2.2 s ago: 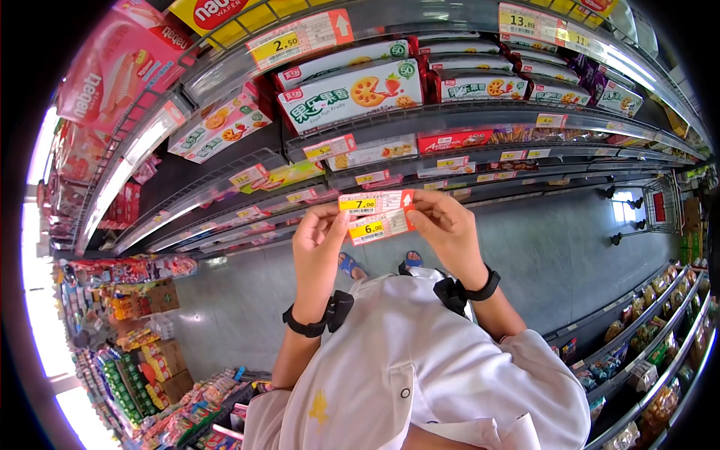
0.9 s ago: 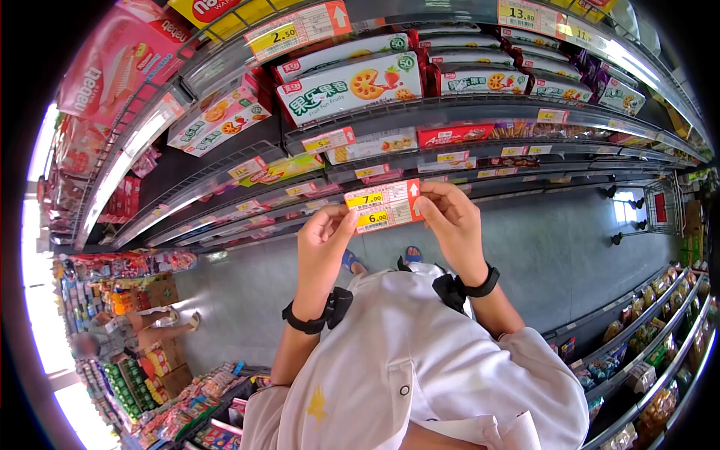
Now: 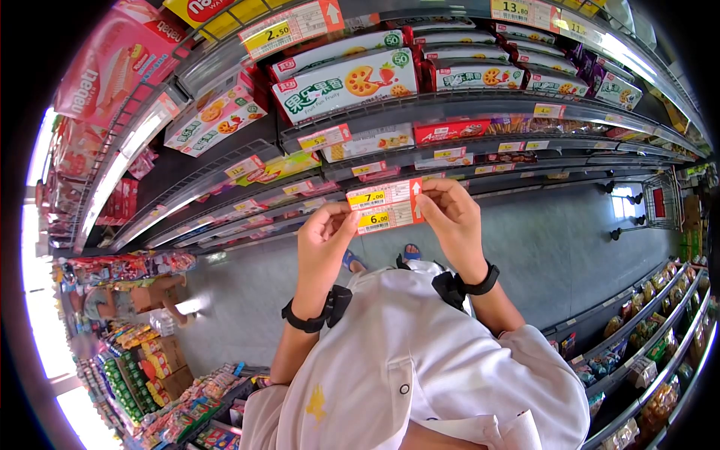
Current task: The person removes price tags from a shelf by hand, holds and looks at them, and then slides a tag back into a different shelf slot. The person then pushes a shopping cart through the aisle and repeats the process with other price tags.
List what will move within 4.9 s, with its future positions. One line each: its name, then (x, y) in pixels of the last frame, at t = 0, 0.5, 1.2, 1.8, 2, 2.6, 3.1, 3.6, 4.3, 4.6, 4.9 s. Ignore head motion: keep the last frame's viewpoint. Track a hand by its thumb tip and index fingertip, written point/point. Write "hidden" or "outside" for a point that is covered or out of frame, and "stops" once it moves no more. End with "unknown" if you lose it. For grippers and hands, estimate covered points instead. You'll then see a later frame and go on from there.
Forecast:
7.00 price tag: (384, 195) (383, 195) (383, 194) (371, 189) (355, 184) (308, 188) (307, 193) (302, 206) hidden hidden hidden
6.00 price tag: (387, 216) (386, 217) (387, 218) (374, 212) (358, 207) (310, 212) (312, 217) (307, 221) (294, 221) (294, 219) (290, 214)
left hand: (356, 215)/(356, 209) (351, 213)/(353, 210) (350, 214)/(353, 212) (340, 207)/(344, 205) (329, 205)/(333, 202) (287, 203)/(290, 205) (292, 211)/(290, 192) (297, 219)/(282, 191) (282, 221)/(286, 217) (281, 220)/(284, 216) (278, 216)/(282, 213)
right hand: (420, 199)/(419, 187) (419, 200)/(418, 187) (419, 199)/(419, 187) (406, 195)/(408, 181) (389, 191)/(393, 173) (330, 197)/(332, 179) (333, 200)/(333, 184) (328, 206)/(325, 191) (344, 134)/(344, 123) (338, 134)/(344, 124) (332, 130)/(352, 121)

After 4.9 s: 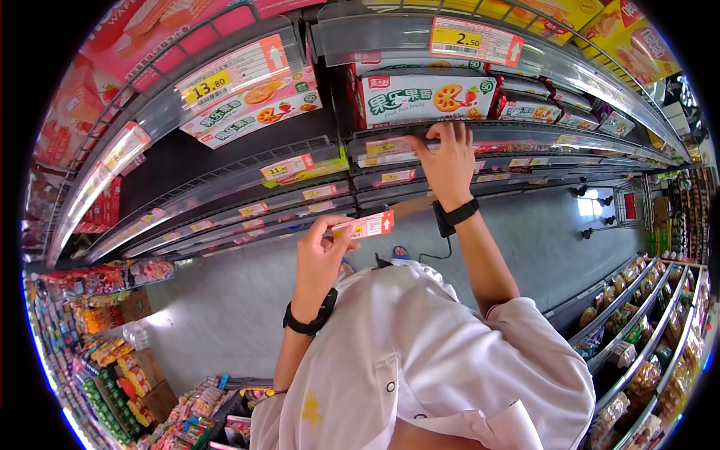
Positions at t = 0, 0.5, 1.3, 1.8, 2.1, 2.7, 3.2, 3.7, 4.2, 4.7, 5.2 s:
7.00 price tag: hidden hidden hidden hidden hidden (324, 412) (266, 428) (205, 376) (182, 354) (176, 383) (168, 393)
6.00 price tag: (363, 226) (358, 227) (375, 247) (421, 258) (431, 271) (309, 400) (241, 424) (185, 365) (167, 337) (158, 371) (153, 381)
left hand: (351, 228)/(350, 224) (345, 228)/(344, 224) (363, 248)/(361, 244) (418, 262)/(413, 257) (414, 288)/(402, 271) (315, 420)/(306, 411) (256, 423)/(267, 423) (202, 382)/(211, 382) (177, 362)/(187, 361) (173, 381)/(180, 379) (167, 391)/(166, 384)
right hand: (410, 139)/(434, 135) (416, 138)/(439, 134) (422, 149)/(439, 139) (431, 257)/(426, 250) (441, 271)/(436, 258) (326, 406)/(320, 393) (248, 428)/(242, 415) (189, 364)/(187, 357) (171, 337)/(171, 329) (161, 375)/(161, 366) (156, 387)/(156, 378)

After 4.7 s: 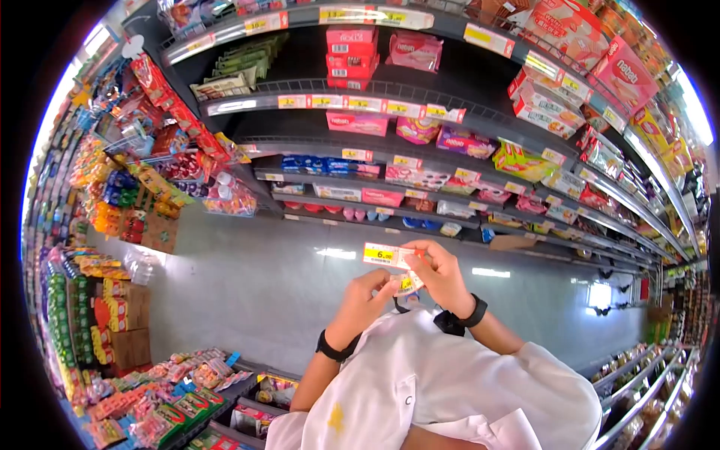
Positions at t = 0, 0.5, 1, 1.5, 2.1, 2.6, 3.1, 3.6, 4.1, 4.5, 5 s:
7.00 price tag: (409, 282) (365, 302) (315, 304) (279, 234) (243, 147) (223, 117) hidden hidden hidden hidden hidden
6.00 price tag: (389, 255) (346, 273) (298, 277) (265, 220) (265, 129) (257, 115) (252, 113) (260, 105) (265, 106) hidden hidden
left hand: (394, 282)/(391, 286) (350, 302)/(349, 292) (311, 299)/(312, 291) (282, 237)/(282, 231) (242, 152)/(237, 151) (226, 122)/(224, 117) (225, 112)/(222, 109) (227, 114)/(224, 100) (226, 111)/(223, 97) (226, 112)/(224, 104) (224, 113)/(221, 110)
right hand: (409, 257)/(404, 249) (364, 281)/(364, 268) (312, 282)/(315, 271) (274, 217)/(279, 211) (275, 129)/(279, 127) (262, 114)/(267, 112) (253, 115)/(261, 113) (262, 106)/(269, 105) (269, 107)/(275, 107) (246, 109)/(250, 106) (238, 112)/(238, 108)

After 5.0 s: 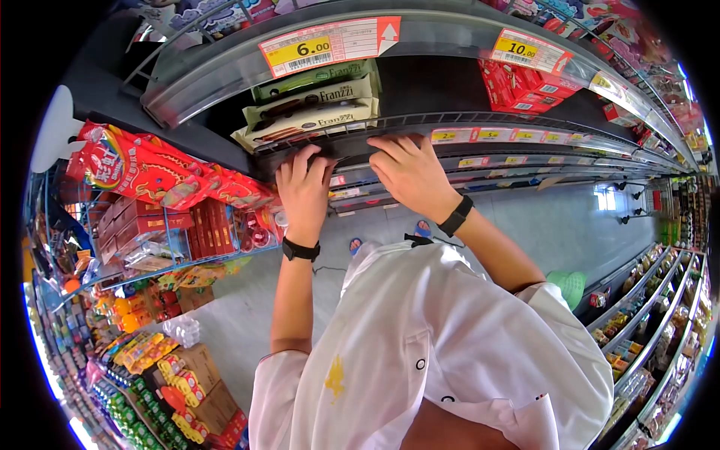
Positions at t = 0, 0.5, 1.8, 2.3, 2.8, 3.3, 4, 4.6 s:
7.00 price tag: hidden hidden hidden hidden (384, 170) (383, 168) (375, 155) (317, 157)
6.00 price tag: hidden hidden (364, 183) (381, 187) (410, 157) (411, 151) (402, 145) (385, 175)
left hand: (330, 167)/(325, 164) (331, 166)/(329, 162) (335, 188)/(304, 165) (314, 179)/(262, 170) (292, 184)/(267, 166) (299, 181)/(288, 167) (331, 187)/(323, 156) (332, 192)/(321, 162)
right hand: (382, 169)/(380, 163) (375, 164)/(374, 157) (380, 182)/(380, 175) (406, 189)/(406, 183) (415, 166)/(414, 155) (416, 162)/(413, 156) (408, 153)/(405, 147) (357, 147)/(356, 137)

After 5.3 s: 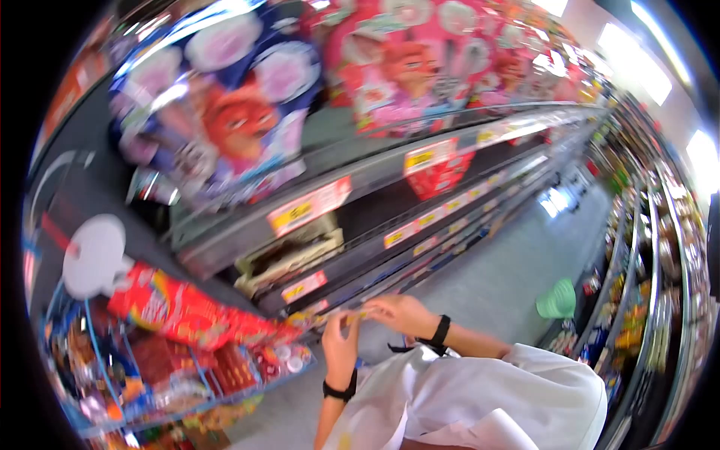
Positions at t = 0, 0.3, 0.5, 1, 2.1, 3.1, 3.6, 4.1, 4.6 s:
6.00 price tag: (358, 313) (377, 325) (407, 325) (537, 316) (589, 248) (600, 234) (609, 243) stops
left hand: (356, 318)/(350, 315) (372, 330)/(367, 327) (405, 330)/(400, 327) (537, 326)/(535, 319) (589, 245)/(587, 244) (601, 235)/(599, 234) (611, 242)/(608, 243) stops
right hand: (371, 316)/(366, 304) (389, 330)/(384, 320) (419, 332)/(414, 326) (541, 320)/(536, 316) (590, 253)/(590, 250) (601, 235)/(599, 233) (609, 243)/(607, 241) stops

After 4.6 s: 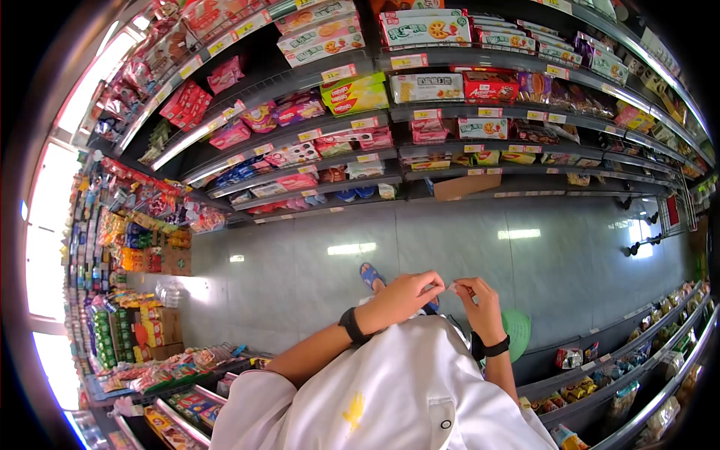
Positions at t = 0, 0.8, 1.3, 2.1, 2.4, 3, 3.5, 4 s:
6.00 price tag: (449, 287) (445, 293) (449, 295) (449, 299) (441, 290) (382, 220) (328, 168) (378, 157)
left hand: (441, 292)/(438, 289) (435, 286)/(432, 283) (441, 289)/(437, 286) (437, 292)/(435, 288) (430, 287)/(429, 281) (371, 214)/(372, 212) (317, 171)/(318, 169) (358, 153)/(359, 153)
right hand: (460, 289)/(459, 284) (460, 300)/(457, 296) (462, 301)/(461, 296) (460, 305)/(458, 298) (452, 297)/(451, 289) (395, 228)/(393, 219) (349, 172)/(351, 167) (456, 97)/(456, 74)

